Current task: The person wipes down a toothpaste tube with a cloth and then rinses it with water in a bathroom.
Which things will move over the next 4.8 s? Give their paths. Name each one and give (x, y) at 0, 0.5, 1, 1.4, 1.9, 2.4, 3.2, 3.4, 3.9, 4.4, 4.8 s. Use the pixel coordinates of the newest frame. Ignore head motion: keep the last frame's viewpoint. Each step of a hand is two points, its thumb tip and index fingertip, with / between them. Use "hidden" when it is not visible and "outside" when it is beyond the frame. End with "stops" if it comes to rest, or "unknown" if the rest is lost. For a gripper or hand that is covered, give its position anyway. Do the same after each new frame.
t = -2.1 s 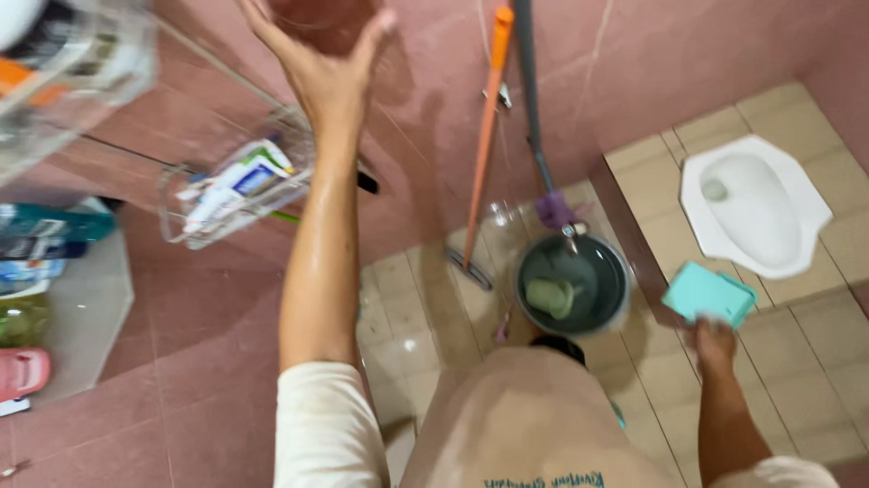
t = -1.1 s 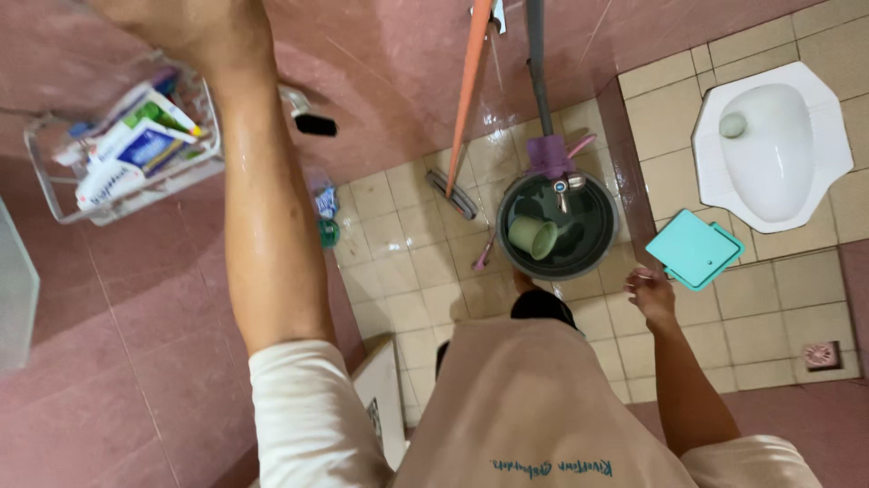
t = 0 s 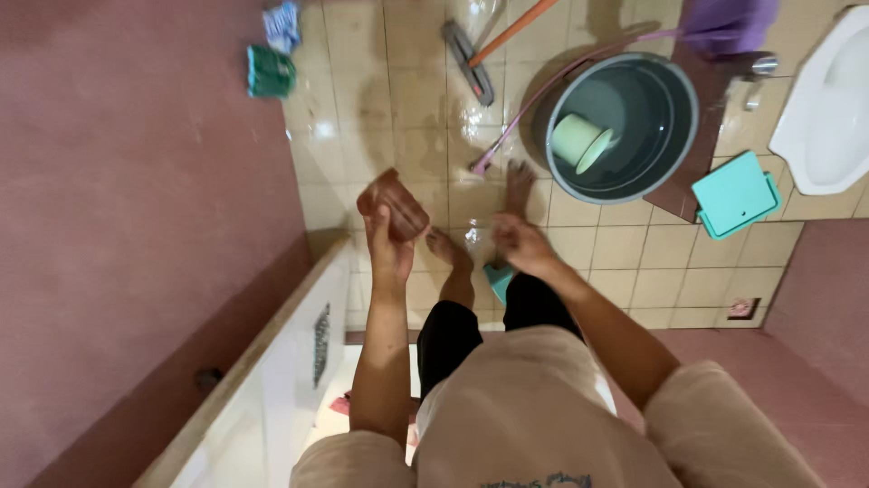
translucent brown plastic cup: (394, 206) (406, 256) (398, 255) (384, 233) (368, 191) (313, 122) (308, 90) (317, 90) (309, 77) (305, 87) (309, 107)
pink hand sprayer with hose: (481, 165) (481, 165) (488, 189) (464, 179) (473, 213) (401, 64) (396, 135) (399, 134) (388, 139) (397, 154) (403, 150)
left hand: (384, 206)/(380, 182) (412, 261)/(399, 261) (400, 266)/(391, 268) (369, 254)/(372, 244) (317, 187)/(332, 165) (263, 124)/(287, 102) (247, 93)/(279, 61) (254, 88)/(287, 58) (272, 79)/(291, 53) (305, 94)/(309, 69) (284, 113)/(298, 87)
right hand: (500, 239)/(497, 218) (469, 226)/(466, 200) (478, 195)/(476, 186) (454, 203)/(447, 170) (434, 246)/(442, 240) (357, 132)/(366, 111) (368, 176)/(363, 145) (368, 172)/(377, 154) (357, 178)/(357, 162) (364, 192)/(365, 179) (364, 194)/(363, 177)

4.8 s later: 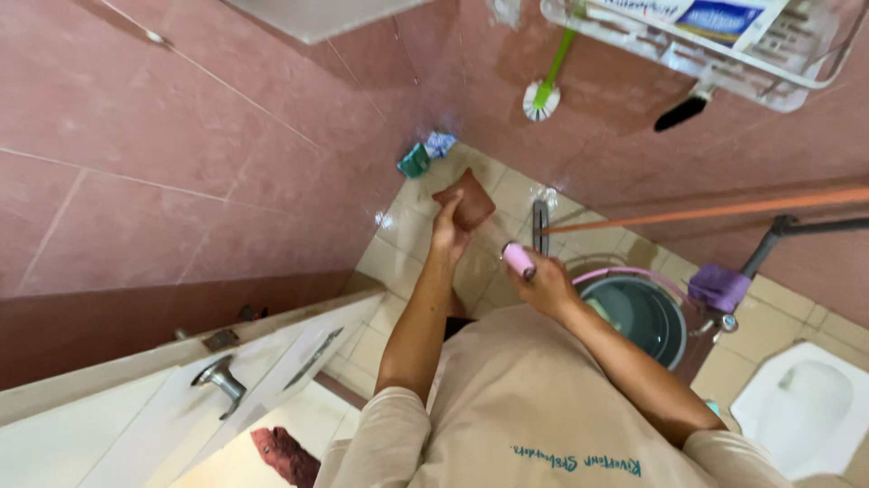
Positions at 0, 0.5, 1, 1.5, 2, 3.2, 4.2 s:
translucent brown plastic cup: (466, 201) (469, 213) (476, 217) (483, 227) (476, 222) (489, 207) (483, 224)
pink hand sprayer with hose: (519, 260) (519, 271) (537, 255) (520, 278) (505, 284) (524, 279) (519, 256)
left hand: (454, 194)/(462, 186) (446, 194)/(477, 197) (498, 240)/(466, 197) (497, 246)/(475, 203) (492, 210)/(468, 203) (490, 208)/(480, 193) (493, 241)/(470, 202)
right hand: (507, 268)/(509, 258) (506, 277)/(512, 267) (526, 262)/(525, 252) (505, 283)/(512, 273) (497, 287)/(508, 272) (507, 283)/(517, 274) (510, 266)/(511, 258)

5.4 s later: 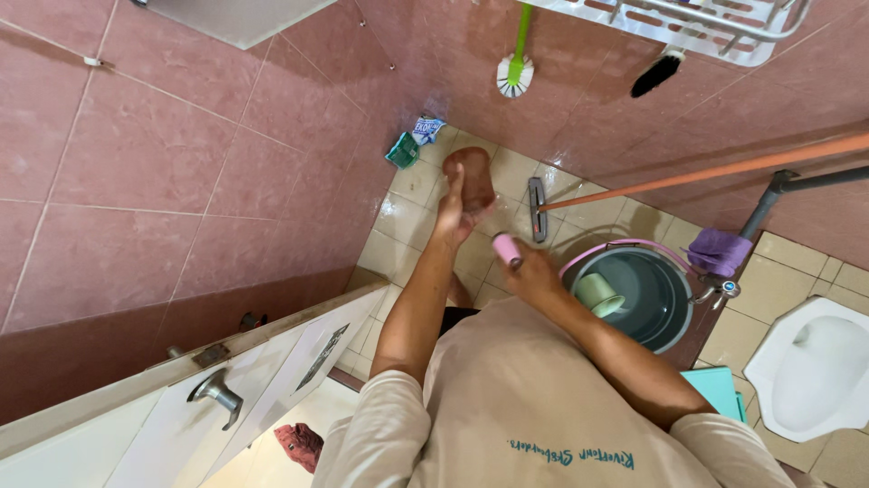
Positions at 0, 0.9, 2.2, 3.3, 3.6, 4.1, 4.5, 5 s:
translucent brown plastic cup: (470, 178) (468, 183) (517, 158) (582, 246) (588, 232) (603, 254) (611, 228) (613, 214)
pink hand sprayer with hose: (506, 249) (518, 249) (535, 233) (553, 321) (565, 322) (603, 338) (604, 333) (629, 332)
left hand: (458, 170)/(470, 177) (470, 181)/(471, 179) (518, 176)/(513, 126) (591, 214)/(601, 219) (595, 204)/(603, 207) (603, 226)/(609, 215) (603, 213)/(600, 206) (616, 226)/(620, 201)
right hand: (500, 259)/(504, 242) (508, 255)/(511, 245) (516, 231)/(524, 230) (541, 313)/(553, 315) (549, 319)/(562, 318) (586, 336)/(598, 330) (589, 331)/(599, 324) (613, 326)/(619, 321)

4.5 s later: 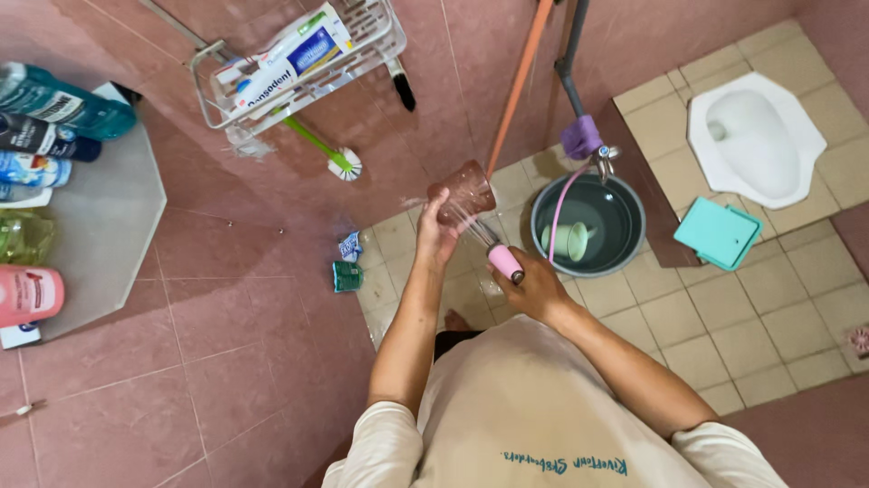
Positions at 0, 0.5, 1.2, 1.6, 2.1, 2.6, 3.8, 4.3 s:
translucent brown plastic cup: (463, 192) (451, 183) (461, 162) (465, 182) (426, 182) (436, 163) (411, 148) (399, 160)
pink hand sprayer with hose: (505, 263) (513, 248) (532, 229) (519, 235) (455, 226) (443, 230) outside (492, 59)
left hand: (442, 188)/(447, 185) (456, 188)/(450, 171) (489, 184)/(447, 154) (481, 202)/(449, 157) (443, 200)/(417, 154) (435, 159)/(444, 152) (414, 138)/(416, 126) (407, 166)/(399, 150)
right hand: (493, 271)/(498, 260) (498, 253)/(503, 246) (514, 239)/(516, 230) (499, 239)/(507, 239) (439, 233)/(451, 232) (429, 233)/(436, 228) outside (472, 91)/(479, 60)

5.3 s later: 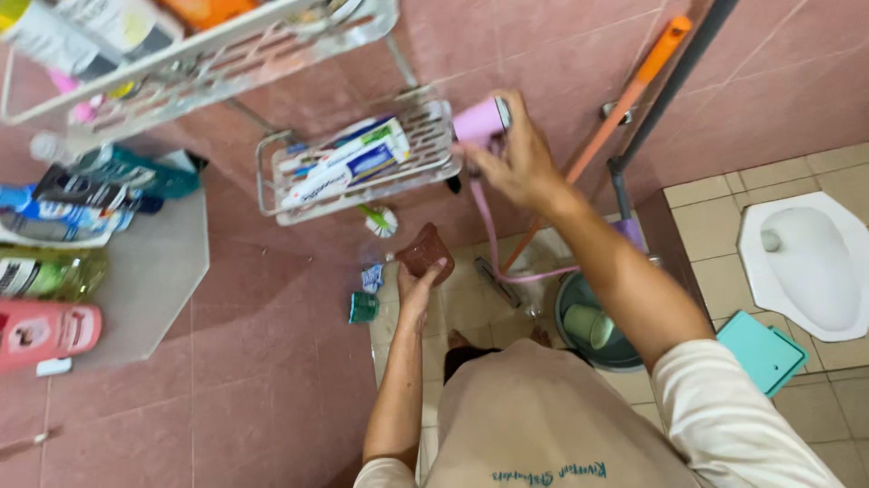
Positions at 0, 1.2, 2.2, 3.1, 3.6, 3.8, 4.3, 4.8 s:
translucent brown plastic cup: (425, 253) (465, 272) (537, 219) (555, 233) (601, 209) (598, 211) (587, 255) (560, 253)
purple cloth: (629, 233) (611, 241) (551, 241) (581, 306) (606, 260) (650, 254) (639, 195) (619, 268)
left hand: (443, 265)/(420, 247) (481, 279)/(454, 258) (529, 236)/(541, 223) (551, 259)/(539, 187) (608, 258)/(586, 181) (573, 254)/(572, 179) (591, 253)/(587, 187) (577, 287)/(574, 234)
right hand: (460, 154)/(489, 113) (612, 246)/(613, 237) (549, 269)/(545, 257) (592, 257)/(573, 208) (611, 285)/(612, 258) (594, 277)/(626, 241) (590, 308)/(617, 251) (623, 246)/(648, 223)

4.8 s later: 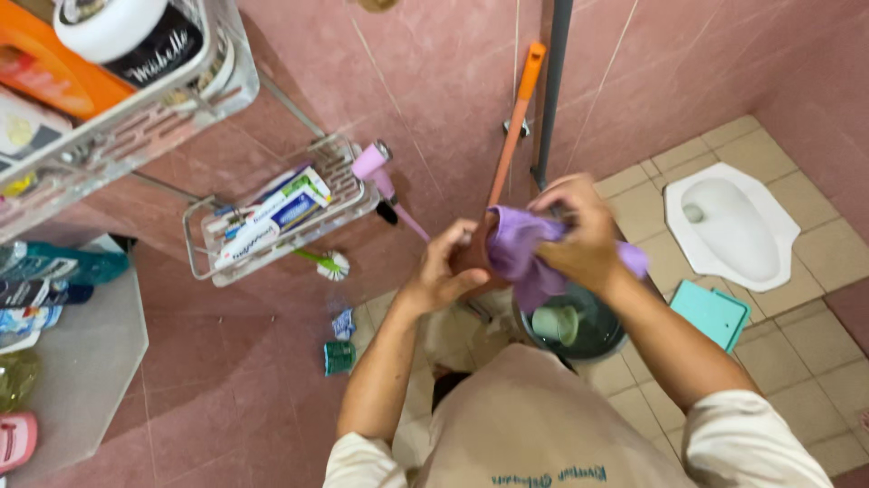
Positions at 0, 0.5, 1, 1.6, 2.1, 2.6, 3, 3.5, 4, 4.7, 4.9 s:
translucent brown plastic cup: (478, 251) (515, 268) (464, 308) (445, 280) (465, 287) (499, 274) (504, 268) (495, 241) (505, 217) (561, 188) (536, 215)
purple cloth: (530, 253) (529, 333) (493, 347) (514, 230) (517, 279) (545, 302) (539, 299) (535, 278) (518, 274) (579, 238) (569, 252)
left hand: (498, 279)/(488, 230) (530, 311)/(516, 243) (519, 266)/(495, 264) (459, 308)/(434, 264) (462, 279)/(467, 267) (512, 307)/(496, 260) (503, 318)/(485, 252) (418, 270)/(419, 228) (509, 286)/(512, 252) (300, 434)/(271, 353) (333, 443)/(310, 357)
right hand: (530, 233)/(543, 208) (535, 314)/(491, 265) (499, 328)/(468, 318) (548, 289)/(523, 275) (537, 313)/(516, 300) (562, 331)/(546, 320) (506, 314)/(488, 275) (492, 293)/(483, 269) (476, 250)/(486, 232) (544, 220)/(557, 197) (522, 247)/(532, 238)

